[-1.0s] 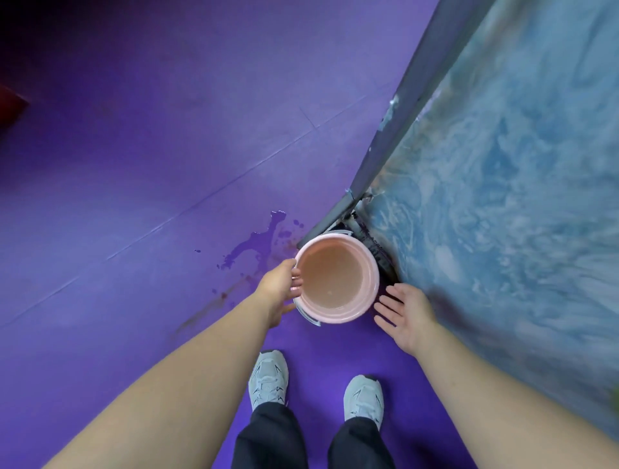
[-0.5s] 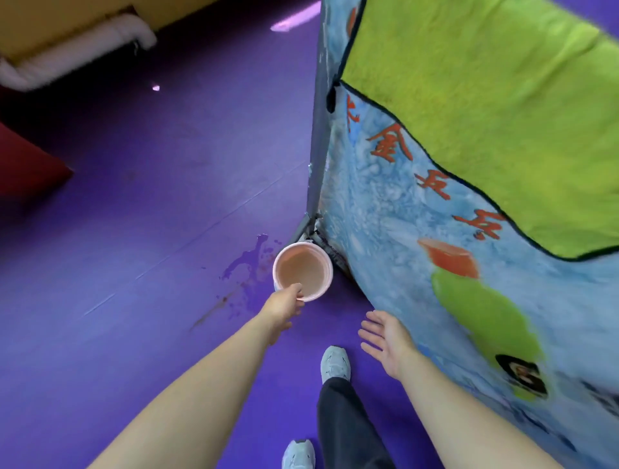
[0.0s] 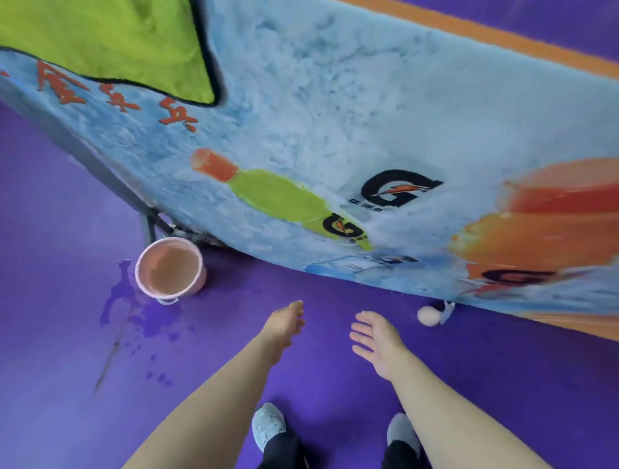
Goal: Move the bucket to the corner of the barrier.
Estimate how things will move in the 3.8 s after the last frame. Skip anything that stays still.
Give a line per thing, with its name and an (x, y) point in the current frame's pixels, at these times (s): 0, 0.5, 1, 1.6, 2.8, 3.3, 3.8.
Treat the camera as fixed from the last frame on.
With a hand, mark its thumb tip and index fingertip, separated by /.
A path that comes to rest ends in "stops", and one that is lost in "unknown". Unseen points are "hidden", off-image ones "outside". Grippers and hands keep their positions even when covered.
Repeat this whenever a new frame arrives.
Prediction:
pink spray bottle with grey trigger: (432, 315) (432, 315) (432, 315) (434, 317) (265, 289) (230, 276) (234, 277)
left hand: (300, 304)/(305, 317) (458, 344)/(458, 356) (446, 317)/(448, 325) (405, 306)/(414, 315) (214, 311)/(234, 314) (193, 298)/(206, 298) (198, 298)/(209, 300)
right hand: (362, 316)/(354, 319) (511, 367)/(496, 365) (477, 325)/(478, 330) (443, 313)/(441, 318) (271, 283)/(274, 292) (232, 272)/(235, 276) (230, 275)/(235, 275)

